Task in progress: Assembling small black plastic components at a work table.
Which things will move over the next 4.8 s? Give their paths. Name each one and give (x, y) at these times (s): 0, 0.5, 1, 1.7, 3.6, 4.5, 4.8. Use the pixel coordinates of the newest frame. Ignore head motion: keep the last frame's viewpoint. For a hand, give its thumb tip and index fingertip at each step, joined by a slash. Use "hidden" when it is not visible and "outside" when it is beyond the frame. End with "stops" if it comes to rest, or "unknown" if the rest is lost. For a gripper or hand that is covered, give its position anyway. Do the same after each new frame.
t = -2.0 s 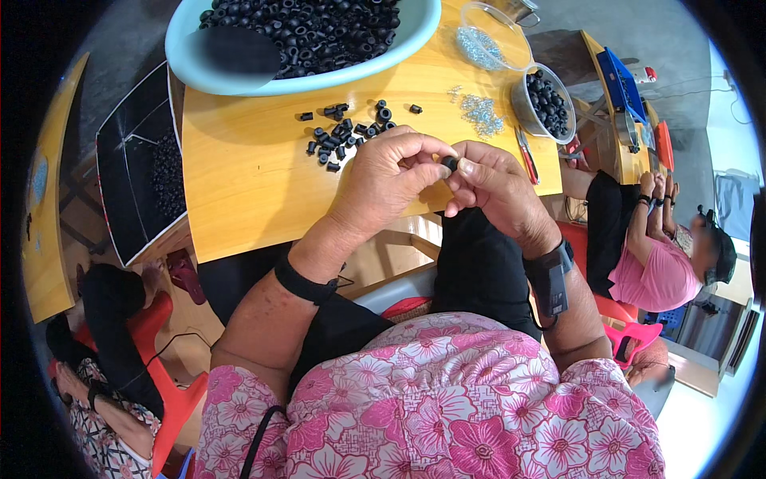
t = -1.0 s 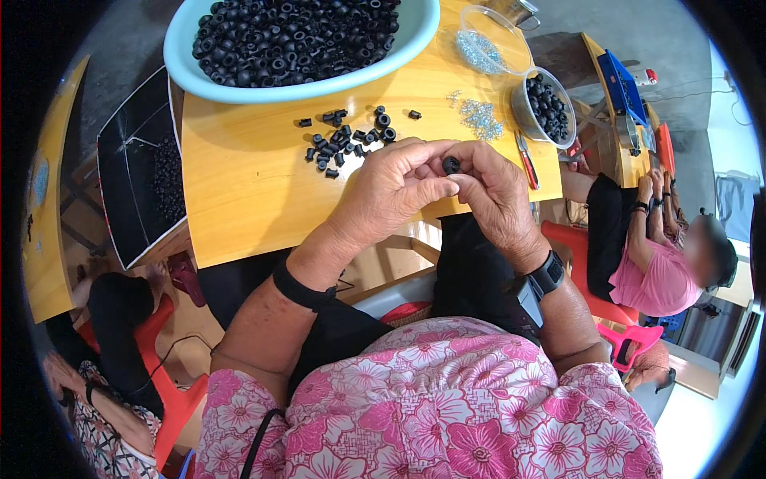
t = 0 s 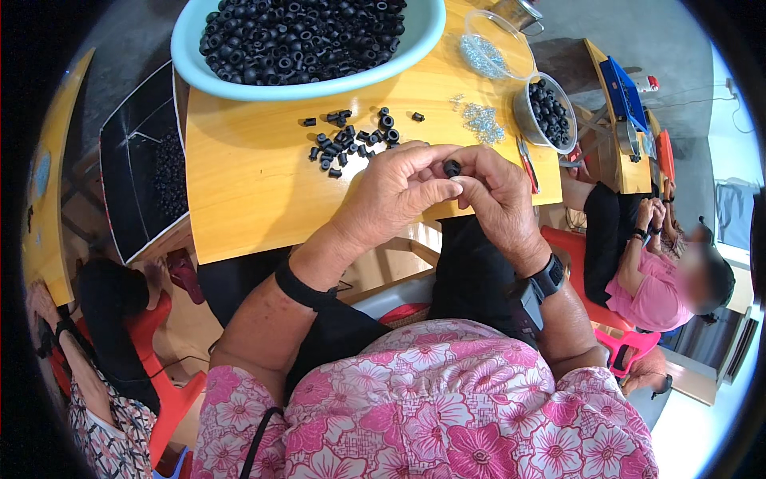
left hand: (460, 188)/(458, 159) (455, 181)/(453, 151) (440, 180)/(446, 167) (446, 183)/(449, 169) (454, 188)/(454, 152) (453, 205)/(454, 203) (457, 235)/(449, 229)
right hand: (455, 181)/(451, 167) (452, 178)/(447, 161) (470, 166)/(443, 179) (469, 165)/(447, 180) (451, 181)/(445, 163) (486, 132)/(487, 117) (442, 138)/(438, 120)

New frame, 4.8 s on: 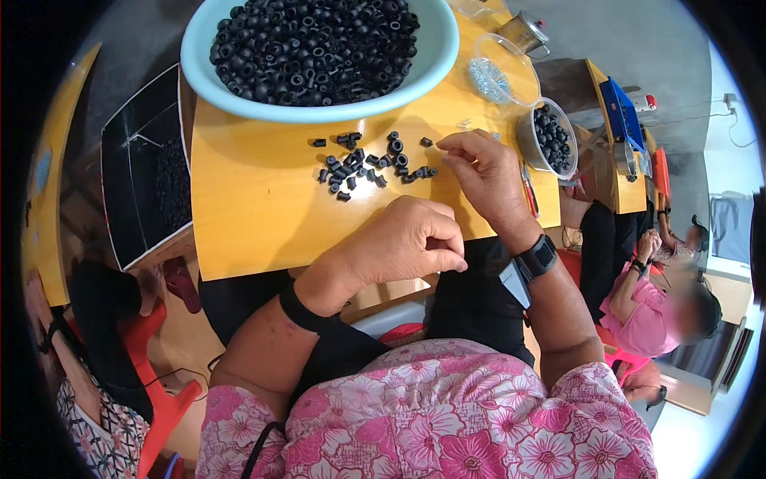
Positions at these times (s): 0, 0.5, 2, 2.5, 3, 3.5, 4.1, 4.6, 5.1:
round black plastic cap: (401, 159) (401, 159) (455, 203) (456, 216) (456, 217) (450, 198) stops
left hand: (461, 260)/(453, 254) (457, 269)/(449, 261) (447, 213)/(461, 191) (449, 225)/(454, 213) (446, 224)/(453, 212) (445, 206)/(444, 199) stops
right hand: (447, 163)/(445, 145) (432, 171)/(432, 151) (462, 204)/(446, 197) (490, 187)/(490, 183) (489, 182)/(490, 176) (477, 186)/(480, 180) (479, 182)/(477, 177) (474, 187)/(470, 179) (463, 199)/(455, 182)

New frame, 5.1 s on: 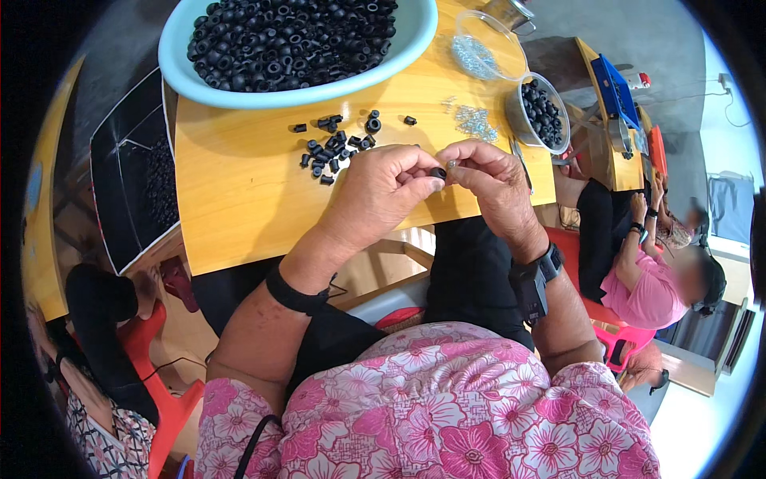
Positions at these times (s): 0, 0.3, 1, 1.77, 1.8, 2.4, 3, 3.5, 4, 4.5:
round black plastic cap: (438, 174) (436, 173) (437, 173) (435, 169) (435, 170) (439, 200) (434, 172) stops
small black plastic sleeve: (409, 121) (409, 121) (409, 121) (409, 121) (409, 121) (409, 121) (431, 140) (451, 159) (444, 161) (444, 163)
left hand: (436, 183)/(433, 174) (435, 183)/(430, 175) (434, 182)/(432, 174) (432, 177)/(430, 172) (432, 177)/(431, 173) (439, 210)/(430, 202) (428, 184)/(428, 178) (431, 181)/(430, 171) (430, 179)/(429, 171) (430, 179)/(424, 174)
right hand: (452, 177)/(442, 159) (449, 177)/(444, 166) (448, 170)/(439, 162) (445, 182)/(445, 161) (447, 181)/(446, 162) (440, 134)/(431, 116) (427, 130)/(421, 118) (455, 161)/(444, 149) (449, 164)/(437, 151) (447, 166)/(436, 153)

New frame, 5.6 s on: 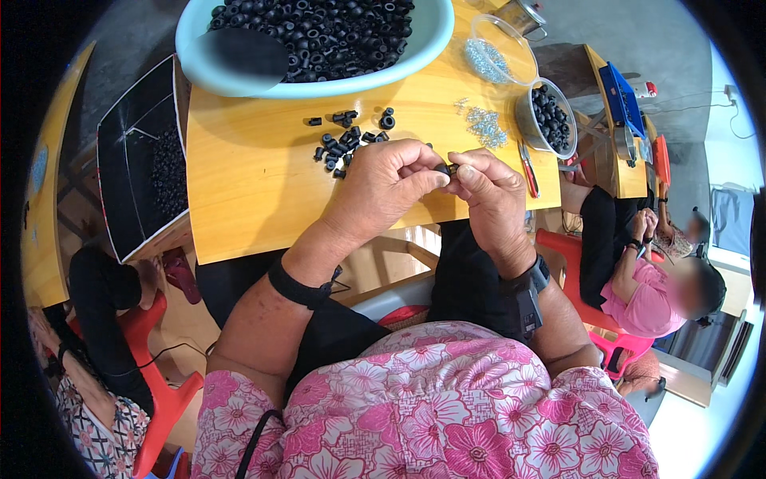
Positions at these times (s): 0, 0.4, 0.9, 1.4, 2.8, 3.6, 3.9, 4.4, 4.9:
round black plastic cap: (443, 170) (440, 176) (442, 178) (446, 178) (450, 173) (449, 171) (448, 168) (448, 173) (490, 143)
left hand: (441, 178)/(432, 175) (440, 183)/(434, 178) (440, 185)/(440, 173) (440, 187)/(447, 167) (453, 198)/(455, 152) (460, 193)/(457, 158) (456, 189)/(452, 156) (458, 194)/(456, 161) (451, 199)/(456, 151)
right hand: (459, 171)/(449, 157) (458, 172)/(444, 171) (465, 169)/(445, 161) (468, 176)/(442, 178) (451, 190)/(447, 166) (450, 186)/(448, 161) (448, 183)/(446, 158) (450, 186)/(445, 163) (482, 157)/(486, 142)

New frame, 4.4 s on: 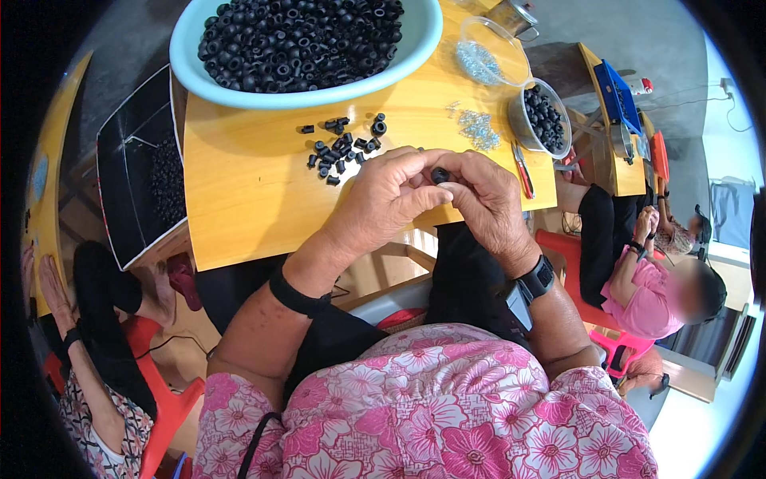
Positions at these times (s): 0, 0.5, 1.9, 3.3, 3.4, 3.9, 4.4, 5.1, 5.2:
round black plastic cap: (440, 176) (482, 145) hidden hidden hidden hidden hidden hidden hidden
round black plastic cap: (378, 128) (378, 128) (399, 127) (445, 184) (446, 185) (444, 177) (436, 166) (437, 173) (438, 173)
tiny metal spring: hidden hidden hidden hidden hidden hidden (453, 155) (445, 168) (446, 170)
left hand: (450, 197)/(448, 164) (444, 201)/(449, 154) (449, 215)/(441, 215) (440, 196)/(444, 185) (441, 197)/(444, 186) (438, 187)/(443, 178) (434, 174)/(439, 165) (435, 182)/(436, 173) (435, 183)/(437, 174)
right hand: (443, 189)/(437, 166) (475, 159)/(478, 144) (409, 138)/(400, 122) (470, 147)/(470, 141) (471, 141)/(469, 137) (458, 156)/(457, 154) (463, 161)/(456, 149) (453, 172)/(448, 155) (453, 172)/(449, 155)

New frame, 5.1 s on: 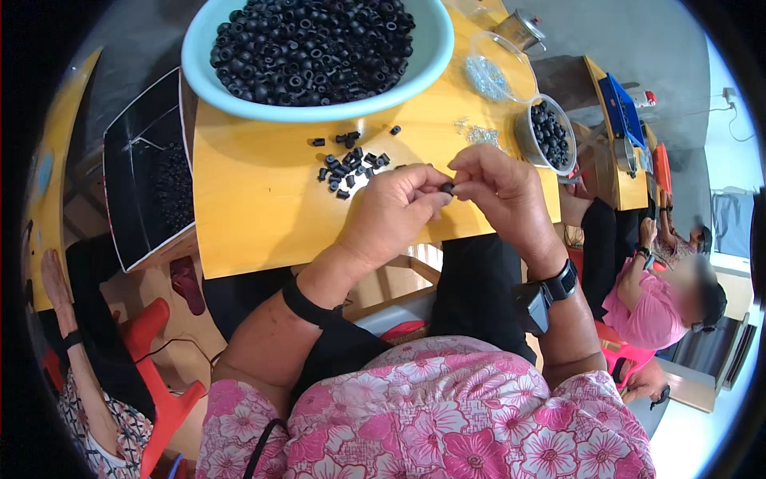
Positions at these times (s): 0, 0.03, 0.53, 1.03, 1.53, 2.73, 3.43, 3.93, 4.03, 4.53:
round black plastic cap: (446, 188) (448, 188) (456, 201) (456, 213) (441, 175) stops
small black plastic sleeve: (395, 131) (395, 131) (395, 131) (426, 143) (461, 158) (465, 169) (458, 172) (455, 172) stops
left hand: (444, 196)/(445, 187) (444, 198)/(446, 188) (451, 211)/(454, 199) (454, 225)/(457, 213) (438, 184)/(444, 174) stops
right hand: (461, 187)/(458, 170) (462, 187)/(458, 170) (444, 153)/(435, 139) (411, 140)/(399, 129) (465, 168)/(462, 150) (466, 177)/(461, 159) (460, 178)/(450, 164) (459, 176)/(449, 161) (458, 177)/(448, 163) (453, 179)/(442, 167)

